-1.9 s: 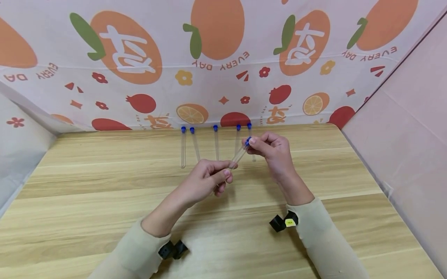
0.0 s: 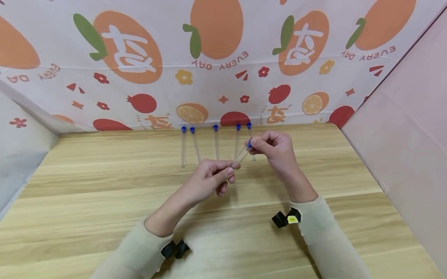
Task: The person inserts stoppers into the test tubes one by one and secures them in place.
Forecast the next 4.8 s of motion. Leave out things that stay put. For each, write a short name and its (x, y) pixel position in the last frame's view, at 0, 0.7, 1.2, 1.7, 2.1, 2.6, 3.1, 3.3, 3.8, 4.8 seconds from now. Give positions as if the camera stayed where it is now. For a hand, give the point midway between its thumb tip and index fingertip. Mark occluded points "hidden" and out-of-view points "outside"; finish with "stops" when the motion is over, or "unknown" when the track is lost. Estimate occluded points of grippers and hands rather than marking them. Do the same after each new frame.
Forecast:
clear test tube with blue stopper: (237, 161) (242, 163) (248, 162) (256, 157) (263, 155) (271, 147) (272, 144) (272, 142) (268, 142) (267, 143)
left hand: (226, 170) (233, 171) (239, 164) (247, 158) (252, 151) (256, 144) (260, 142) (263, 140) (264, 139) (263, 149)
right hand: (240, 143) (239, 137) (250, 139) (254, 151) (258, 148) (263, 141) (262, 139) (261, 138) (259, 137) (257, 139)

